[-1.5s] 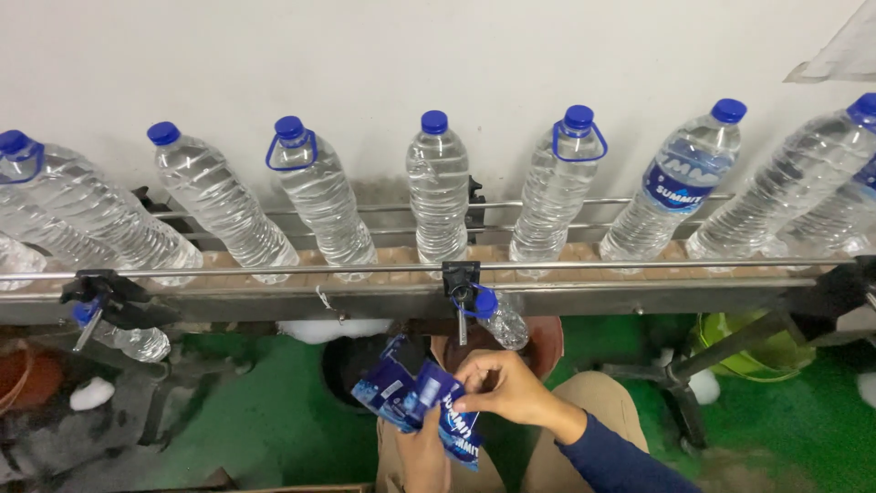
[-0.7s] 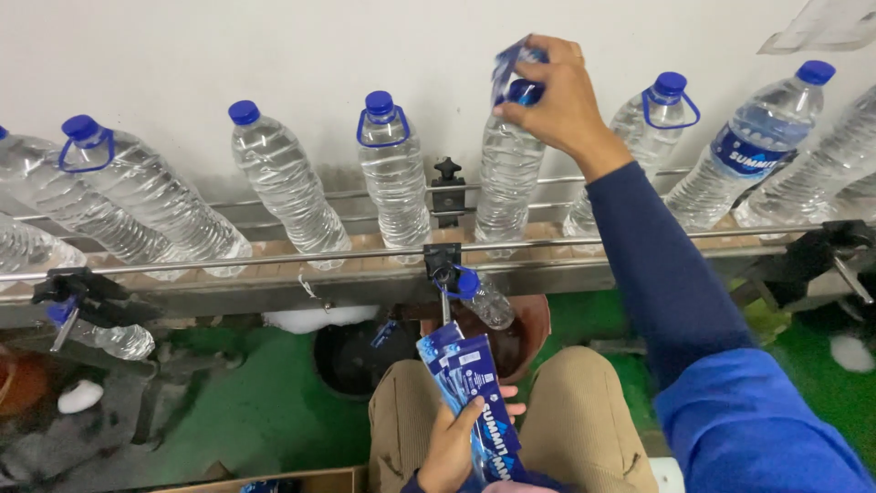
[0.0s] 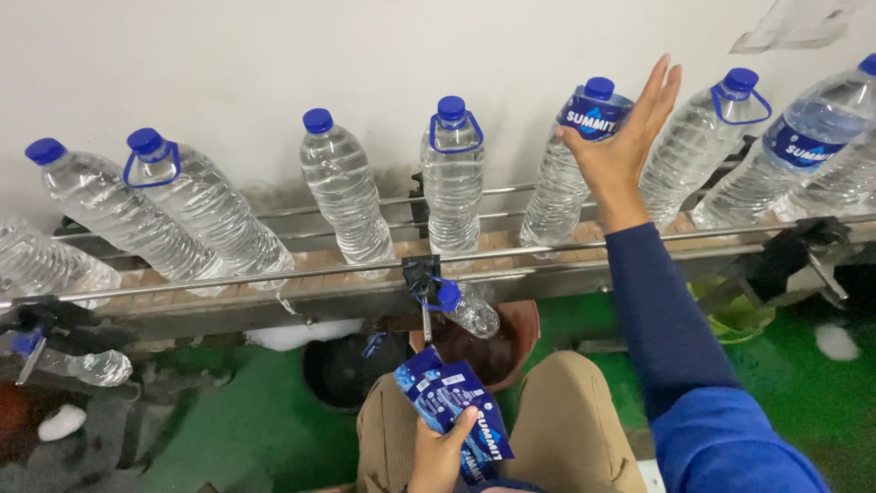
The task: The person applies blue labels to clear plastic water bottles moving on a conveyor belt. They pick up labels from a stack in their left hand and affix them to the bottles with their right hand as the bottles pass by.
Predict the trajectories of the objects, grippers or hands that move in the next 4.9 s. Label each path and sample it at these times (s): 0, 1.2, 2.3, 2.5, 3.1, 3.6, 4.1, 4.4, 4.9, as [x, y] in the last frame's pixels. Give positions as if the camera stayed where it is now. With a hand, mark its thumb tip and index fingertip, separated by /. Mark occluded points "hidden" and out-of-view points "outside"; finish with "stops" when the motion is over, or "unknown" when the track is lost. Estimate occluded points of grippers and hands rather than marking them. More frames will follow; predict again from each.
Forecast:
stack of blue labels: [454, 408] [447, 401] [471, 406] [468, 409] [465, 405] [465, 400] [461, 391] [451, 375] [458, 394]
blue sleeve label: [594, 115] [723, 149] outside outside outside hidden hidden hidden hidden
blue sleeve label: hidden hidden [664, 102] [701, 97] [755, 109] [807, 113] outside outside hidden
blue sleeve label: hidden hidden hidden hidden hidden hidden hidden [490, 334] [503, 125]
left hand: [472, 404]/[456, 388] [466, 397]/[440, 391] [491, 403]/[480, 390] [490, 404]/[467, 386] [488, 400]/[462, 388] [485, 394]/[477, 383] [483, 379]/[456, 372] [470, 371]/[475, 374] [473, 390]/[464, 371]
right hand: [552, 118]/[668, 61] [635, 183]/[765, 148] [641, 102]/[677, 59] [670, 92]/[799, 40] [702, 113]/[873, 70] [755, 129]/outside [522, 401]/[504, 321] [497, 300]/[498, 308] [492, 111]/[526, 56]

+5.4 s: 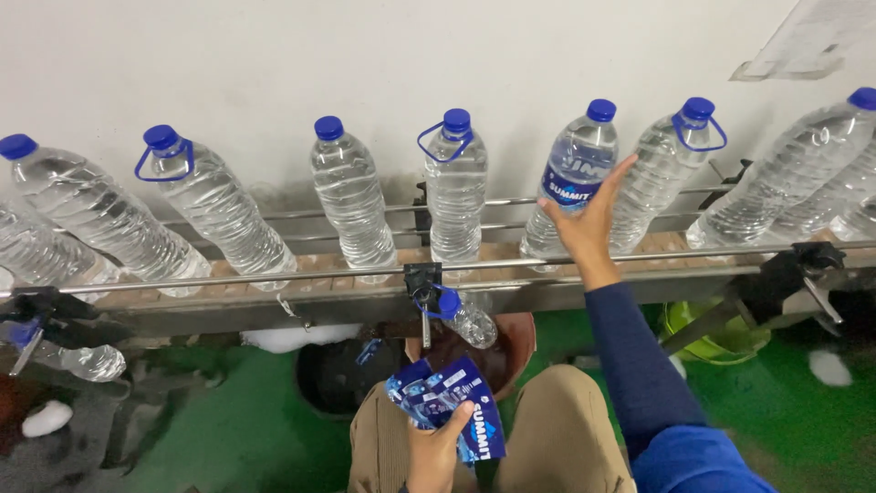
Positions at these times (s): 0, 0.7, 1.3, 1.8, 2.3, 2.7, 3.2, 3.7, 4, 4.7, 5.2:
stack of blue labels: [449, 407] [405, 399] [440, 418] [449, 414] [446, 401] [438, 401] [444, 413] [446, 416] [447, 411] [433, 403] [448, 414]
blue sleeve label: [576, 178] [739, 175] [739, 175] [739, 175] [739, 175] [739, 175] hidden hidden hidden hidden hidden
blue sleeve label: hidden [408, 317] [523, 119] [581, 140] [680, 176] [680, 176] [680, 176] [680, 176] [680, 176] [680, 176] hidden
blue sleeve label: hidden hidden hidden hidden hidden [491, 287] [502, 145] [570, 161] [617, 164] [752, 188] [752, 188]
left hand: [469, 400]/[446, 383] [413, 389]/[433, 378] [458, 414]/[447, 403] [469, 409]/[450, 397] [460, 392]/[439, 385] [433, 381]/[463, 374] [464, 411]/[441, 399] [465, 407]/[449, 396] [464, 408]/[447, 396] [460, 388]/[431, 364] [445, 402]/[472, 395]
right hand: [537, 195]/[639, 158] [454, 281]/[448, 278] [507, 122]/[529, 105] [553, 160]/[648, 88] [490, 358]/[499, 271] [478, 253]/[474, 256] [494, 142]/[535, 79] [548, 173]/[624, 116] [587, 175]/[672, 125] [478, 414]/[462, 338] [530, 121]/[538, 112]

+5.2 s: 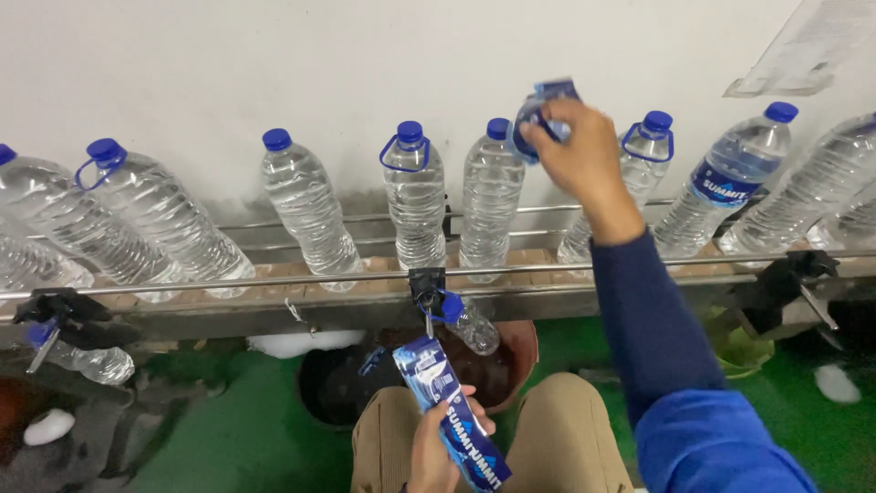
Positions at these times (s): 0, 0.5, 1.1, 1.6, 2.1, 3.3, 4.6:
stack of blue labels: [449, 411] [447, 408] [423, 392] [387, 402] [398, 390] [461, 407] [471, 403]
blue sleeve label: [543, 118] [553, 137] [620, 172] [620, 172] [620, 172] [620, 172] hidden
blue sleeve label: hidden hidden hidden [441, 411] [460, 394] [702, 174] [868, 143]
left hand: [447, 399]/[473, 393] [468, 404]/[454, 395] [455, 393]/[439, 382] [424, 394]/[418, 384] [434, 392]/[432, 379] [482, 398]/[453, 390] [490, 404]/[482, 399]
right hand: [527, 126]/[533, 118] [530, 159]/[583, 84] [469, 412]/[456, 328] [439, 421]/[424, 391] [490, 403]/[479, 406] [628, 207]/[744, 179] [602, 154]/[716, 103]

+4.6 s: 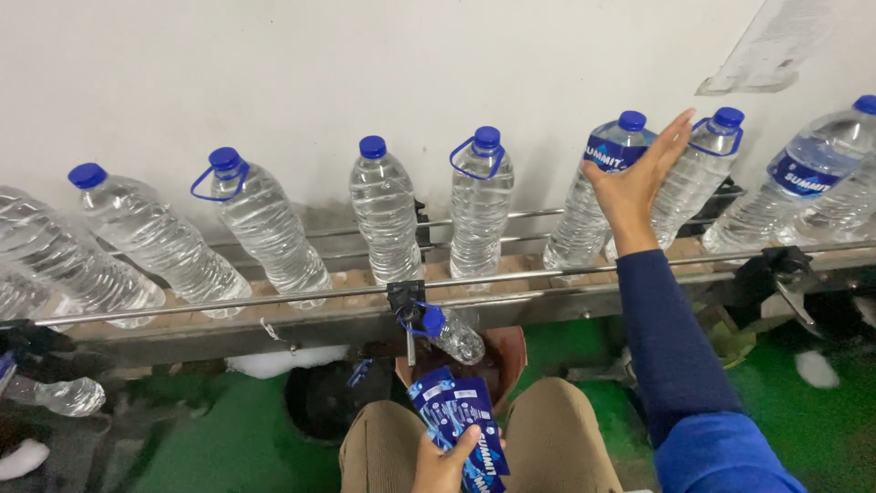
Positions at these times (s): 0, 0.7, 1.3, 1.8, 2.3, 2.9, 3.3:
stack of blue labels: [458, 419] [429, 408] [456, 422] [464, 423] [467, 429] [459, 429] [471, 444]
blue sleeve label: [616, 151] [789, 172] [789, 172] [789, 172] [789, 172] [789, 172] hidden
blue sleeve label: hidden hidden [613, 109] [607, 138] [666, 181] [779, 174] [779, 174]
blue sleeve label: hidden hidden hidden hidden hidden [495, 375] [571, 152]
left hand: [478, 420]/[470, 413] [452, 404]/[430, 401] [451, 412]/[479, 407] [470, 418]/[474, 409] [480, 416]/[480, 425] [458, 396]/[463, 388] [468, 412]/[473, 400]
right hand: [583, 163]/[693, 112] [518, 315]/[556, 242] [574, 124]/[586, 134] [586, 141]/[615, 94] [626, 190]/[736, 156] [512, 363]/[511, 367] [549, 162]/[574, 103]

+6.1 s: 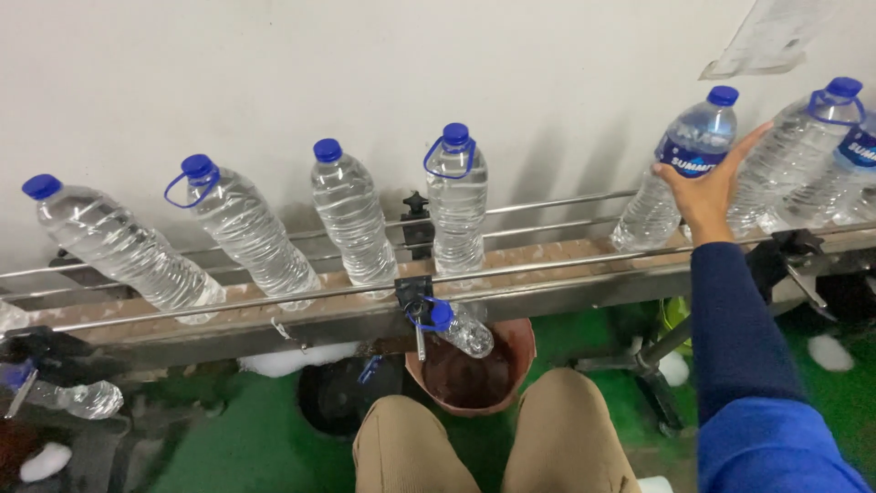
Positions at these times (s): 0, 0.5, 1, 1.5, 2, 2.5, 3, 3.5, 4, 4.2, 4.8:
stack of blue labels: hidden hidden hidden [489, 362] [512, 364] [526, 404] [519, 419] [506, 409] [515, 432] [535, 455] [504, 428]
blue sleeve label: [693, 152] [751, 149] [866, 148] [866, 148] [866, 148] [866, 148] hidden hidden hidden hidden hidden
blue sleeve label: hidden hidden hidden hidden [577, 323] [781, 122] [752, 107] [866, 119] stops
blue sleeve label: hidden hidden hidden hidden hidden hidden hidden hidden [579, 322] [722, 97] [729, 128]
right hand: [658, 165]/[773, 124] [666, 170]/[782, 160] [430, 455]/[433, 380] [490, 388]/[503, 315] [545, 341]/[545, 334] [707, 119]/[719, 107] [695, 129]/[794, 60] [650, 234]/[715, 202] [585, 305]/[580, 315] [685, 102]/[691, 113] [684, 139]/[811, 89]

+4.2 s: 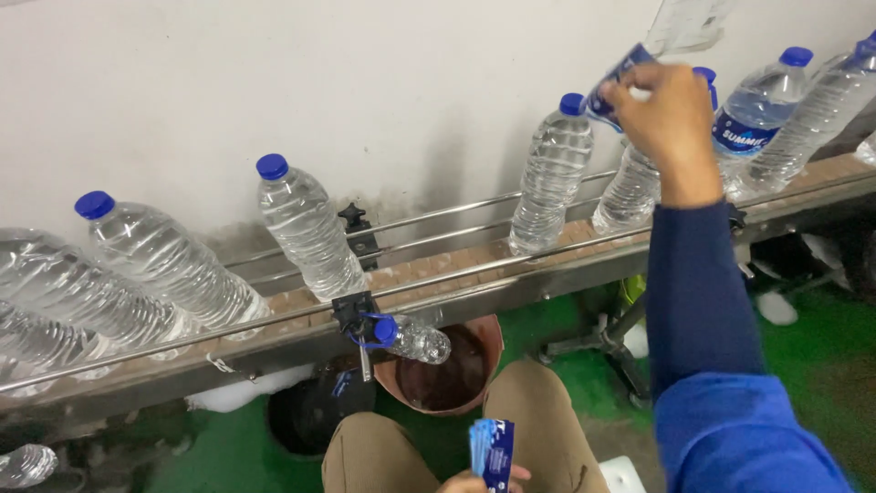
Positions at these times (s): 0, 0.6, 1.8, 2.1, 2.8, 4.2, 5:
stack of blue labels: [491, 457] [463, 431] [429, 456] [424, 453] [416, 450] [445, 433] [440, 415]
blue sleeve label: [619, 89] [635, 117] [708, 145] [708, 145] hidden hidden hidden
blue sleeve label: hidden hidden [376, 150] [426, 165] [515, 175] [669, 150] [669, 150]
blue sleeve label: hidden hidden hidden hidden hidden [525, 152] [613, 159]
left hand: [496, 479]/[525, 471] [484, 436]/[466, 419] [434, 447]/[461, 423] [436, 447]/[444, 428] [429, 434]/[404, 405] [463, 426]/[447, 401] [438, 403]/[467, 392]
right hand: [596, 91]/[604, 102] [605, 126]/[712, 71] [367, 155]/[378, 130] [406, 171]/[457, 94] [483, 185]/[582, 132] [503, 166]/[586, 91] [490, 248]/[489, 253]

